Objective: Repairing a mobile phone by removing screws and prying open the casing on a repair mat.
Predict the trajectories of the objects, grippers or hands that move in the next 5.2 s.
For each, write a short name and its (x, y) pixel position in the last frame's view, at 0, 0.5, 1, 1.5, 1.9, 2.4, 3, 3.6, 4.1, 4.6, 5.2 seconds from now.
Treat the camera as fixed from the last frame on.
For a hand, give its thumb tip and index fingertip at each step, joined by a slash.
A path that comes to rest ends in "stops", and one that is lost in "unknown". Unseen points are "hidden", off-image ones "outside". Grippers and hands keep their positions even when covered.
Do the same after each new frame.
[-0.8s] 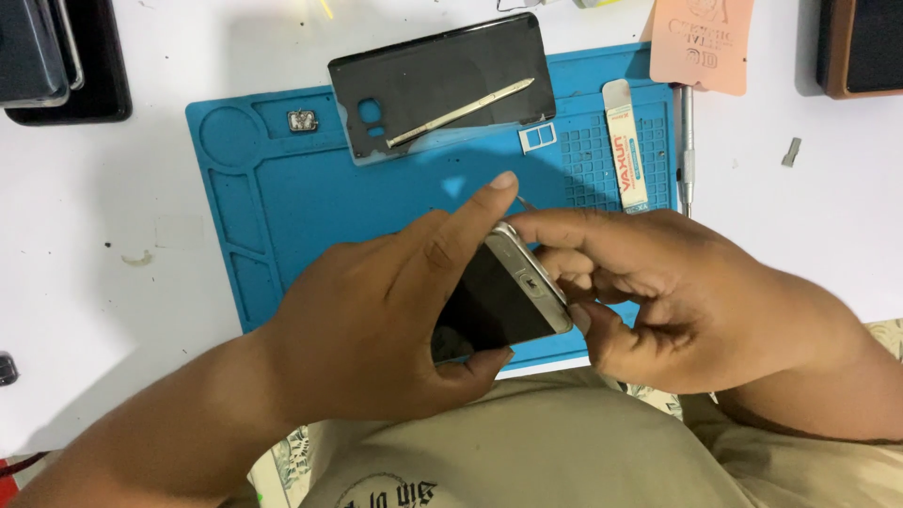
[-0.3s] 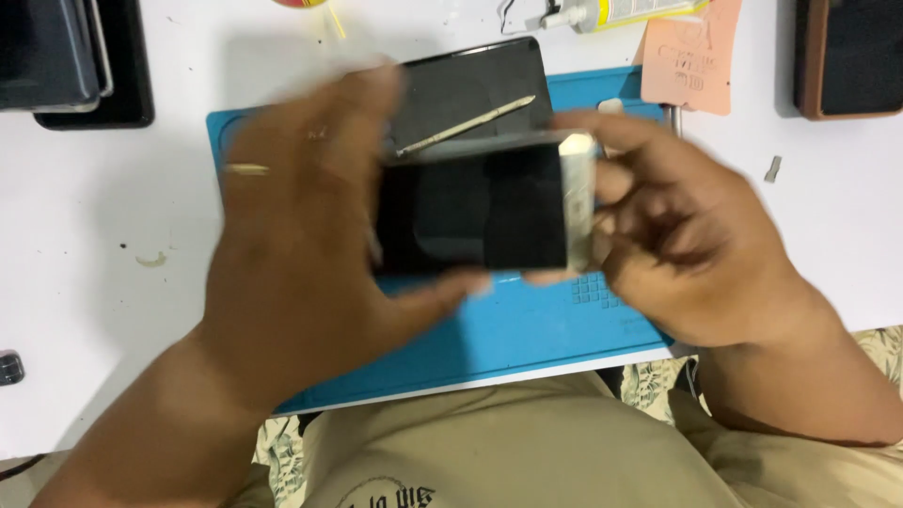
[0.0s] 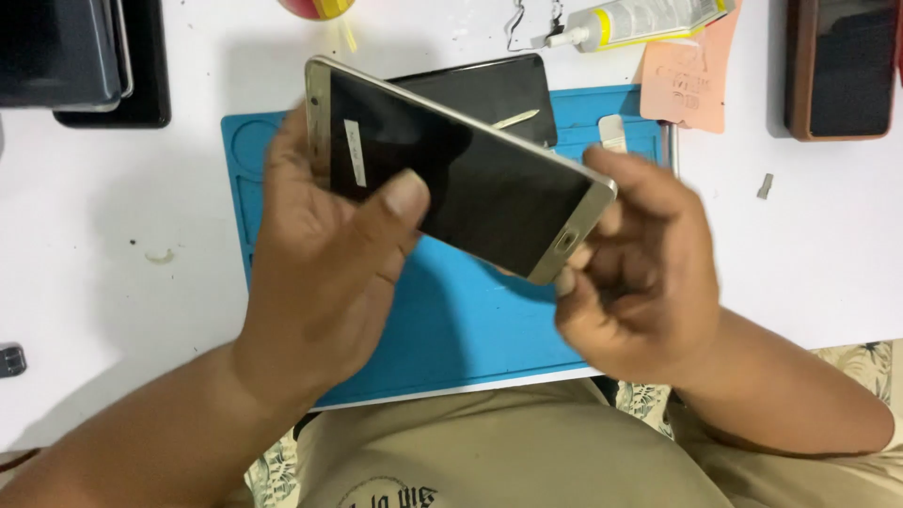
gold smartphone with black screen: (451, 172) (435, 177) (437, 180) (438, 181) (438, 174) (441, 179) (450, 187) (449, 201) (437, 201) (425, 215) (429, 241)
left hand: (399, 184)/(336, 84) (391, 159)/(351, 131) (387, 154)/(358, 131) (394, 153)/(361, 127) (375, 153)/(355, 144) (377, 156)/(365, 149) (385, 162)/(370, 161) (388, 151)/(366, 125) (406, 169)/(352, 145) (417, 188)/(338, 156) (477, 242)/(369, 153)
right hand: (563, 273)/(605, 162) (557, 268)/(574, 183) (560, 240)/(590, 164) (557, 250)/(572, 176) (542, 268)/(560, 150) (546, 266)/(566, 146) (559, 249)/(569, 170) (585, 244)/(564, 208) (580, 266)/(554, 219) (569, 306)/(558, 245) (546, 326)/(509, 252)

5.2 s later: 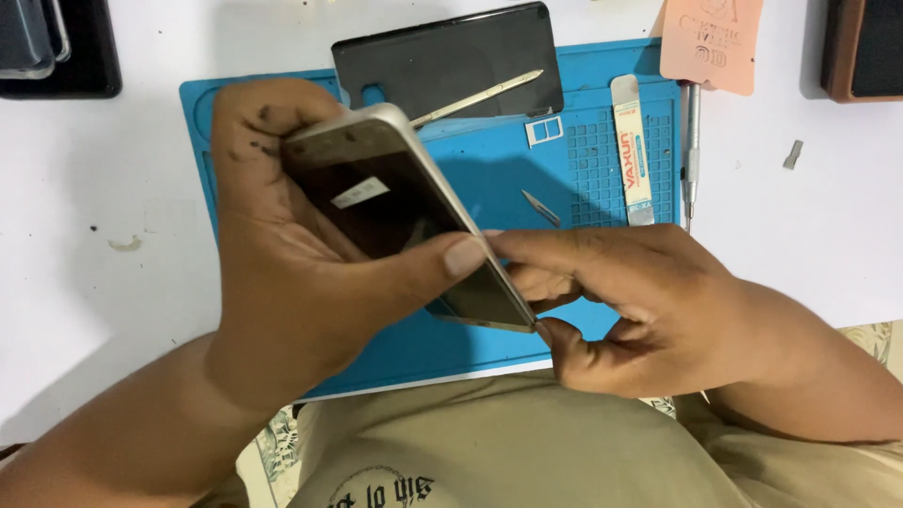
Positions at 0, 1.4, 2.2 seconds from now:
gold smartphone with black screen: (416, 233) (456, 270) (469, 292)
left hand: (470, 238)/(338, 132) (518, 293)/(438, 164) (551, 303)/(473, 205)
right hand: (549, 320)/(508, 243) (538, 318)/(528, 309) (537, 314)/(543, 290)

